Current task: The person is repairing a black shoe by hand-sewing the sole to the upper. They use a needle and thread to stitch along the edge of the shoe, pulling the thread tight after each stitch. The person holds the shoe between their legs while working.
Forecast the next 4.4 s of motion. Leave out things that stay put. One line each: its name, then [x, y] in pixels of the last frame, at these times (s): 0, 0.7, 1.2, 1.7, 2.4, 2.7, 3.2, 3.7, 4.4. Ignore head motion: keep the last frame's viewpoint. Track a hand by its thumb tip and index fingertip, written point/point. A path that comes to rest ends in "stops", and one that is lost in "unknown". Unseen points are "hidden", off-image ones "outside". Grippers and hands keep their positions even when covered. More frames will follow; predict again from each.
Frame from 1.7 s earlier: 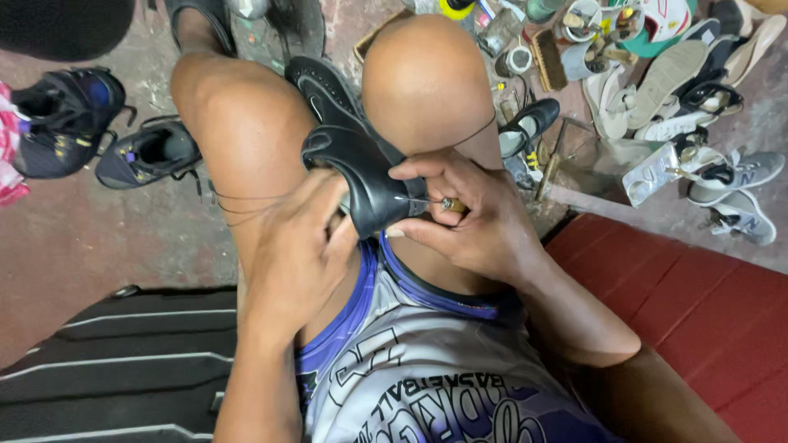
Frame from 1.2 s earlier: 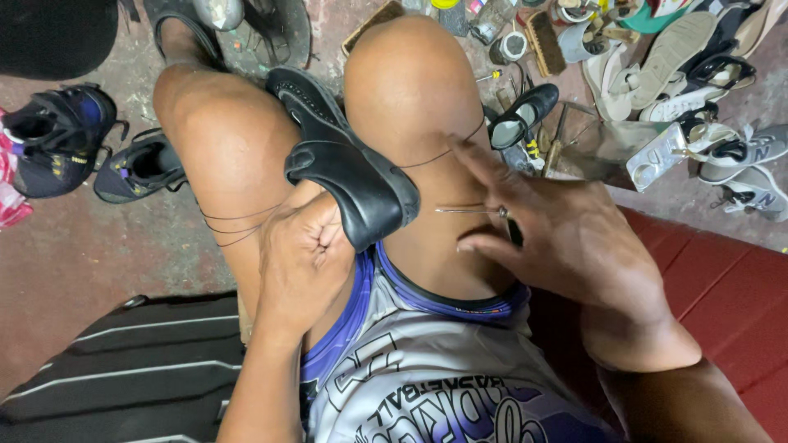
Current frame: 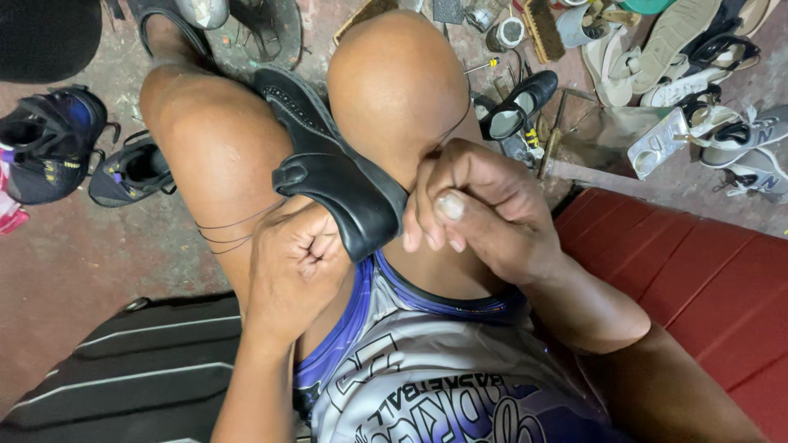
black leather strap shoe: [331, 164] [335, 177] [325, 168] [320, 164] [310, 157] [306, 158] [336, 174] stops
wooden-handled stitching awl: [462, 221] [468, 217] [496, 226] [442, 235] [387, 225] [369, 229] [443, 229] [443, 233] [411, 236]
black sewing thread: [236, 230] [240, 238] [440, 138] [436, 135] [436, 135] [436, 135] [254, 242] [224, 253] [243, 240]
left hand: [340, 238]/[317, 247] [326, 236]/[336, 226] [350, 240]/[346, 238] [349, 245]/[342, 222] [355, 240]/[329, 263] [347, 239]/[336, 233] [166, 290]/[160, 288] [317, 266]/[317, 258] [352, 245]/[358, 236]
right hand: [440, 196]/[449, 222] [464, 171]/[444, 185] [461, 224]/[446, 209] [434, 237]/[407, 224] [423, 247]/[395, 219] [382, 230]/[383, 216] [416, 231]/[426, 226] [418, 236]/[428, 230] [412, 248]/[417, 233]

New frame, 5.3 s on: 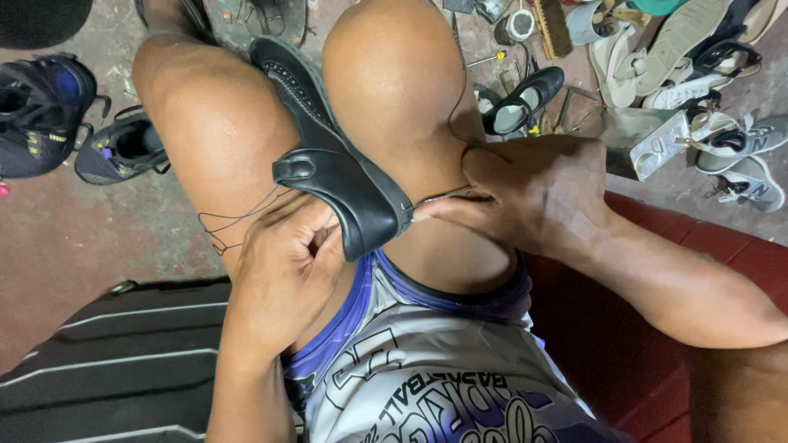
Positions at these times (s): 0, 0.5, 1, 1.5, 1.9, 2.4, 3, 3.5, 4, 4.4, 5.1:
black leather strap shoe: [332, 153] [328, 143] [334, 140] [333, 135] [333, 135] [333, 135] [349, 157] [349, 152] [365, 156] [346, 156] [340, 163]
wooden-handled stitching awl: [463, 193] [488, 218] [443, 244] [493, 233] [630, 78] [418, 248] [444, 226] [455, 208] [487, 226] [458, 220] [458, 229]
black sewing thread: [240, 218] [426, 219] [405, 229] [429, 244] [443, 175] [426, 161] [249, 223] [262, 218] [249, 216] [246, 215] [241, 222]
left hand: [340, 228]/[338, 223] [399, 253]/[367, 223] [384, 232]/[381, 220] [430, 259]/[413, 164] [438, 268]/[372, 149] [403, 259]/[389, 187] [356, 228]/[322, 251] [175, 241]/[171, 248] [374, 237]/[339, 245] [363, 232]/[345, 243] [354, 235]/[345, 231]
right hand: [422, 213]/[497, 192] [444, 233]/[501, 220] [412, 270]/[428, 214] [446, 249]/[447, 237] [582, 73]/[594, 66] [443, 243]/[426, 204] [387, 264]/[394, 185] [395, 244]/[402, 181] [415, 265]/[424, 189] [417, 271]/[406, 163] [421, 249]/[428, 228]

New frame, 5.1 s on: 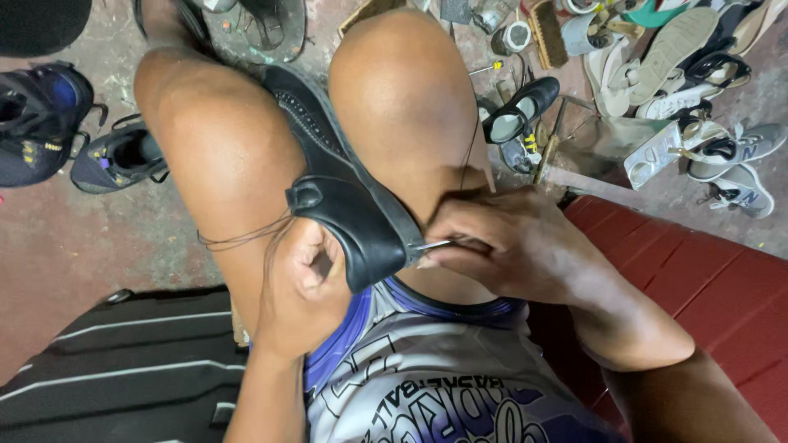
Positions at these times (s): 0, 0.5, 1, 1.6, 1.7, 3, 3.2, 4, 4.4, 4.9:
black leather strap shoe: [341, 178] [351, 173] [354, 172] [340, 179] [342, 180] [326, 187] [330, 184] [338, 186] [336, 183] [343, 189]
wooden-handled stitching awl: [456, 242] hidden hidden [535, 191] [474, 246] [399, 249] [398, 251] [447, 248] [456, 242] [452, 252]
black sewing thread: [244, 235] [264, 219] [261, 221] [468, 198] [467, 200] [444, 199] [444, 199] [245, 240] [238, 239] [259, 238]
left hand: [355, 248]/[346, 244] [368, 254]/[356, 256] [373, 249]/[348, 264] [370, 279]/[336, 296] [376, 277]/[347, 293] [372, 278]/[356, 257] [374, 274]/[355, 270] [212, 297]/[219, 299] [357, 267]/[361, 253] [296, 263]/[310, 261]
right hand: [420, 261]/[426, 241] [506, 196]/[490, 227] [457, 219]/[472, 243] [535, 184]/[520, 195] [473, 245]/[457, 228] [447, 261]/[410, 244] [441, 251]/[410, 249] [425, 248]/[427, 249] [425, 246]/[430, 248] [425, 255]/[424, 254]

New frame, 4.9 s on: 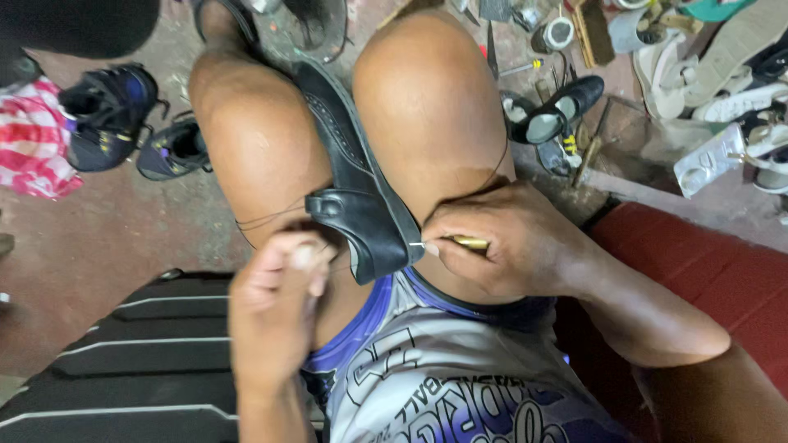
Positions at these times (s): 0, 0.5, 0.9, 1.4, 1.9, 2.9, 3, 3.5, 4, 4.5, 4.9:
black leather strap shoe: [355, 176] [374, 195] [376, 185] [356, 178] [345, 174] stops
wooden-handled stitching awl: [462, 242] [440, 250] [445, 241] [446, 227] [497, 243] [455, 258] [457, 258] [465, 252] [439, 251] [425, 253] [415, 255]
black sewing thread: [271, 217] [284, 237] [289, 226] [275, 225] [435, 243] [413, 268] [416, 266] [414, 257] [401, 279] [425, 166] [428, 163]
left hand: [310, 248]/[324, 247] [383, 256]/[390, 246] [376, 257]/[371, 260] [372, 244]/[358, 260] [379, 274]/[361, 255] [395, 275]/[385, 263] [393, 272]/[386, 264] [347, 268]/[332, 212] [420, 274]/[382, 200] [425, 271]/[352, 174] [409, 274]/[365, 194]
right hand: [435, 245]/[434, 244] [455, 256]/[446, 245] [471, 254]/[450, 237] [434, 242]/[478, 223] [461, 254]/[498, 238] [416, 274]/[458, 259] [417, 272]/[457, 252] [440, 261]/[439, 252] [408, 269]/[411, 247] [597, 111]/[603, 60] [429, 257]/[404, 203]

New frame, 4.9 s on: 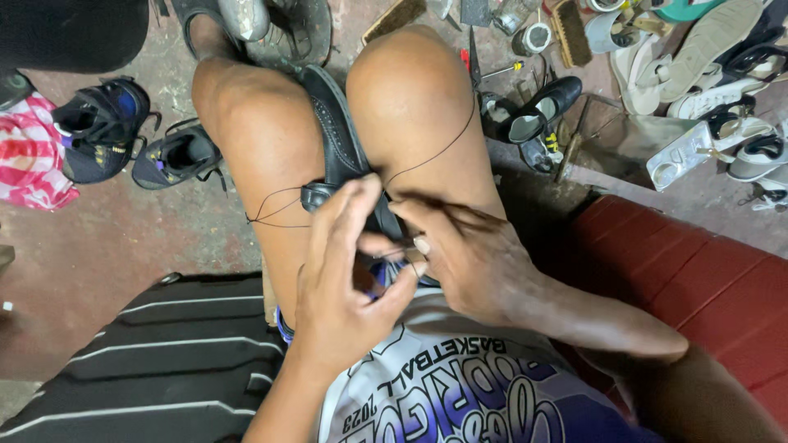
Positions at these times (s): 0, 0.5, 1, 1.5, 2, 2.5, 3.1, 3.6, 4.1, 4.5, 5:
black leather strap shoe: [345, 158] [378, 173] [374, 153] [365, 149] [368, 162] [365, 156] [358, 146] [352, 145] [352, 145] [339, 146] [337, 145]
wooden-handled stitching awl: [414, 250] [463, 229] [466, 221] [463, 218] [452, 224] [503, 194] [500, 212] [486, 205] [470, 198] [532, 171] [437, 233]
black sewing thread: [425, 160] [290, 215] [307, 196] [298, 207] [295, 209] [290, 201] [451, 210] [461, 114] [454, 133] [456, 184] [455, 165]
left hand: [407, 268]/[365, 190] [394, 241]/[383, 210] [387, 235]/[377, 231] [195, 262]/[179, 317] [374, 240]/[364, 233] [369, 237]/[368, 232] [366, 226]/[356, 230] [377, 237]/[366, 243] [374, 245]/[368, 246] [366, 246]/[347, 250] [361, 237]/[336, 263]
right hand: [427, 252]/[403, 200] [416, 276]/[420, 195] [407, 252]/[421, 184] [403, 241]/[422, 183] [401, 260]/[409, 193] [466, 256]/[459, 144] [461, 225]/[471, 223] [474, 180]/[482, 208] [431, 200]/[457, 215] [535, 133]/[510, 143] [446, 239]/[421, 223]

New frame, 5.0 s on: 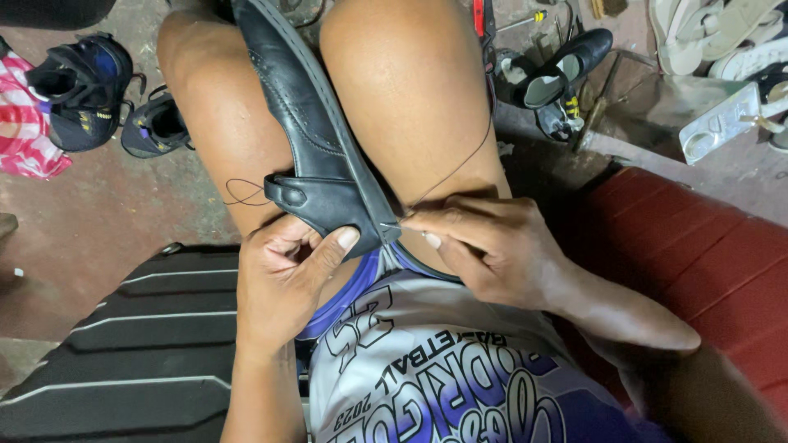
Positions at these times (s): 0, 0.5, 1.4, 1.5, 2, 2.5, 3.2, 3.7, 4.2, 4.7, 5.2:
black leather strap shoe: [316, 135] [316, 140] [318, 146] [316, 141] [332, 143] [411, 164] [358, 179] [349, 179] [342, 174] [339, 171] [338, 166]
wooden-handled stitching awl: [431, 229] [402, 224] [378, 231] [384, 224] [442, 217] [442, 225] [442, 235] [460, 224] [461, 238] [424, 252] [406, 240]
black sewing thread: [456, 170] [456, 170] [456, 170] [456, 170] [235, 210] [202, 229] [233, 230] [263, 215] [257, 206] stops
left hand: [350, 232]/[323, 261] [357, 238]/[328, 265] [348, 232]/[312, 270] [353, 236]/[317, 271] [324, 254]/[323, 250] [236, 283]/[217, 272] [395, 265]/[381, 242] [379, 257]/[376, 241] [389, 273]/[374, 260] [379, 270]/[375, 259] [379, 262]/[372, 265]
right hand: [441, 235]/[414, 219] [439, 239]/[408, 216] [387, 232]/[398, 227] [396, 231]/[404, 225] [418, 221]/[420, 218] [522, 216]/[514, 201] [465, 246]/[458, 236] [445, 236]/[479, 206] [467, 241]/[446, 228] [448, 255]/[423, 242] [440, 255]/[422, 241]

